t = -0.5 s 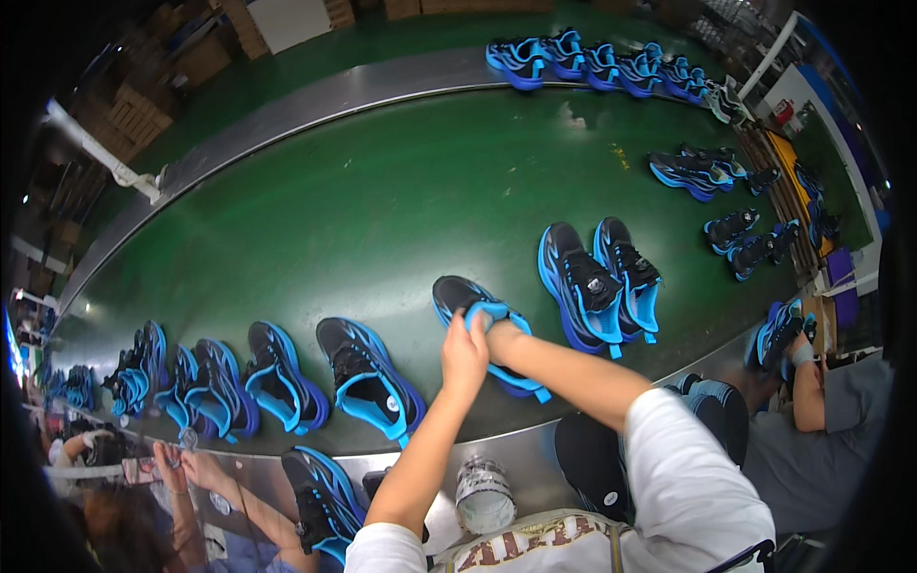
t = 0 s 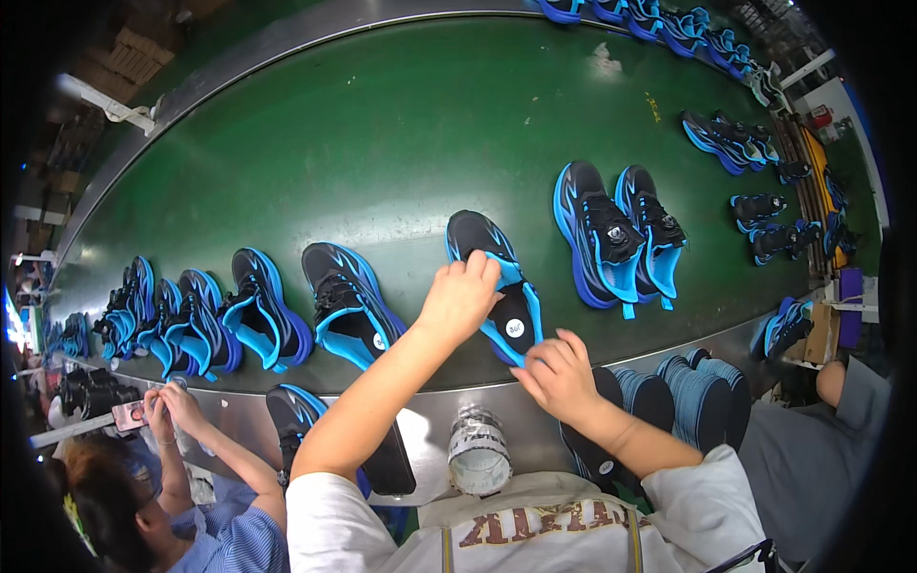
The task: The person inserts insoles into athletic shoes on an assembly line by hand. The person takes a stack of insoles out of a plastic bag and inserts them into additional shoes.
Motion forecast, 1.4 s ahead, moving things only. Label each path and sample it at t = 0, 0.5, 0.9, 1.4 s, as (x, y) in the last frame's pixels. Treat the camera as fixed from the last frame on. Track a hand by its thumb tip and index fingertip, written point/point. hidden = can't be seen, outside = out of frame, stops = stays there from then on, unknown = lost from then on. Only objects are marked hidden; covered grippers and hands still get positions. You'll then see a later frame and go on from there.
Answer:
left hand: (498, 295)/(489, 277) (480, 290)/(477, 283) (480, 286)/(470, 292) (524, 442)/(527, 423)
right hand: (522, 376)/(531, 369) (519, 371)/(529, 367) (514, 356)/(525, 352) (516, 341)/(521, 335)

